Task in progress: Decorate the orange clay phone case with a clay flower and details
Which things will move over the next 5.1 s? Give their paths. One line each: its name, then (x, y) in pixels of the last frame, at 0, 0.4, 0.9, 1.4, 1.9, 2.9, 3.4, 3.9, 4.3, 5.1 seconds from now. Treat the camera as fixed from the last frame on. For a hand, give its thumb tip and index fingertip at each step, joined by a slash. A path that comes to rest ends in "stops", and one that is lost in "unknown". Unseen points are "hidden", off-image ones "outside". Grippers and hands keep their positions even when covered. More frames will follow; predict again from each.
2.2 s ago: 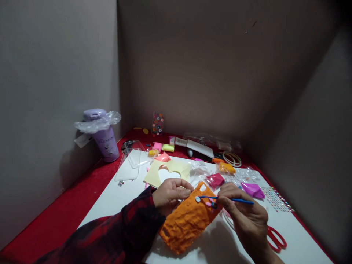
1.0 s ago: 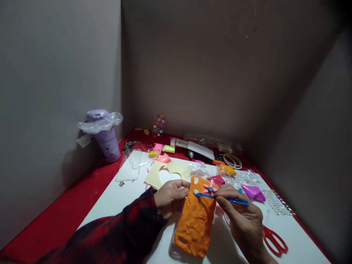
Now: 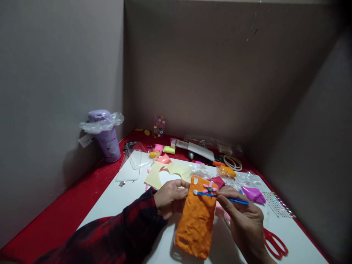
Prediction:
orange clay phone case: (197, 216) (197, 218) (191, 225) (185, 234) stops
blue sculpting tool: (223, 198) (223, 199) (230, 195) (226, 199) (215, 206) (216, 207) (217, 209) (223, 204) stops
left hand: (191, 190)/(191, 189) (191, 190)/(191, 189) (193, 198)/(188, 196) unknown
right hand: (220, 199)/(222, 196) (220, 199)/(221, 197) (227, 195)/(228, 194) (221, 198)/(222, 197) (208, 206)/(210, 208) (210, 206)/(212, 208) (210, 209)/(211, 210) (217, 204)/(218, 204) stops

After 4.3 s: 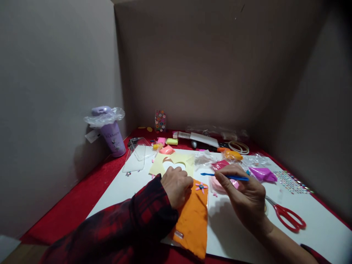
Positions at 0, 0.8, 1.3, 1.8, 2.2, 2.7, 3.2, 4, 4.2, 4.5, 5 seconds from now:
orange clay phone case: (193, 216) (193, 216) (193, 216) (202, 218) (204, 219) (205, 214) (207, 211) stops
blue sculpting tool: (225, 177) (225, 177) (219, 187) (222, 187) (223, 191) (225, 203) stops
left hand: (189, 188)/(190, 190) (190, 189)/(191, 189) (180, 181)/(183, 179) (189, 181)/(186, 174) (198, 184)/(191, 183) (197, 181)/(188, 178) (197, 179)/(188, 176) stops
right hand: (218, 176)/(220, 176) (218, 176)/(219, 177) (213, 189)/(213, 185) (217, 185)/(215, 187) (217, 190)/(217, 190) (216, 203)/(220, 202) (216, 204)/(220, 202) (217, 202)/(219, 201) (217, 202)/(219, 202) stops

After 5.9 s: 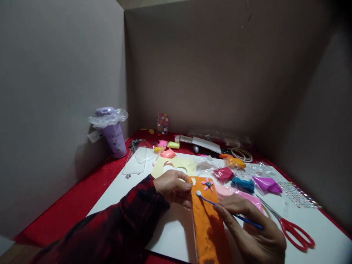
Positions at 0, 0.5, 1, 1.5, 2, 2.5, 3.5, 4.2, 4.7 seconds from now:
blue sculpting tool: (230, 212) (230, 216) (231, 215) (231, 214) (230, 213) (232, 214) (232, 215) (234, 211) (231, 203)
right hand: (220, 212)/(225, 215) (222, 215)/(224, 215) (221, 216)/(222, 213) (222, 215)/(224, 214) (222, 215)/(224, 214) (223, 213)/(226, 217) (223, 214)/(226, 215) (223, 209)/(229, 213) (223, 200)/(228, 203)

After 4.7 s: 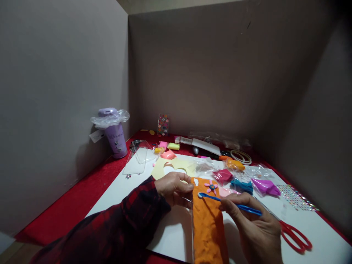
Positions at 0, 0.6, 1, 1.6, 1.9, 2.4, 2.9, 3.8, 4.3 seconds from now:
orange clay phone case: (208, 223) (208, 221) (208, 221) (209, 222) (208, 222) (208, 221) (208, 222) (199, 216) (199, 216)
blue sculpting tool: (230, 203) (229, 202) (229, 201) (229, 201) (228, 201) (228, 200) (229, 202) (227, 195) (244, 190)
left hand: (200, 188)/(194, 186) (200, 185)/(193, 184) (200, 186)/(193, 185) (201, 186)/(194, 185) (200, 186)/(192, 184) (201, 185)/(193, 184) (200, 186)/(191, 184) (182, 181)/(186, 181) (183, 173)/(185, 179)
right hand: (223, 201)/(227, 203) (224, 199)/(228, 203) (223, 197)/(227, 203) (223, 198)/(226, 202) (223, 197)/(226, 203) (224, 196)/(226, 203) (224, 196)/(227, 202) (223, 192)/(226, 196) (236, 188)/(237, 189)

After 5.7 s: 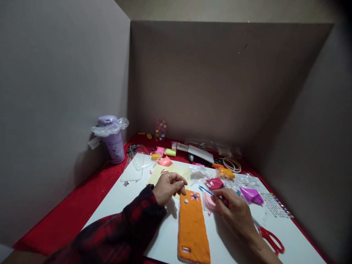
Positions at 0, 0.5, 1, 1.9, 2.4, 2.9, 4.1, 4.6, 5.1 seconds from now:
white clay in clear bag: (198, 174) (198, 174) (197, 173) (195, 176) (191, 177) (191, 178) (194, 178) (191, 179) (190, 180)
left hand: (187, 181)/(186, 185) (184, 190)/(191, 198) (185, 177)/(182, 183) (182, 179)/(186, 178) (182, 176)/(183, 177) (183, 177)/(182, 185) (185, 181)/(185, 186) (188, 183)/(185, 178) (186, 180)/(184, 182)
right hand: (216, 197)/(214, 195) (215, 198)/(213, 195) (207, 176)/(203, 172) (201, 176)/(195, 171) (196, 179)/(190, 173) (196, 180)/(190, 176) (197, 181)/(193, 175) (196, 184)/(190, 177) (195, 185)/(188, 179)

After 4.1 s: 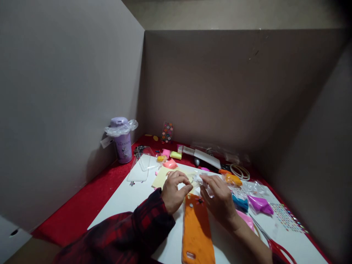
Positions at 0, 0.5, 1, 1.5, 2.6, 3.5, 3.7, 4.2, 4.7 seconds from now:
left hand: (191, 184)/(191, 189) (193, 187)/(191, 181) (192, 183)/(190, 185) (190, 185)/(194, 182) (193, 185)/(195, 185) (191, 184)/(195, 187) (193, 187)/(195, 186) (194, 189)/(196, 190) (191, 186)/(196, 187)
right hand: (203, 185)/(199, 179) (202, 188)/(196, 180) (201, 189)/(194, 182) (201, 189)/(196, 183) (205, 190)/(199, 187) (204, 190)/(201, 182) stops

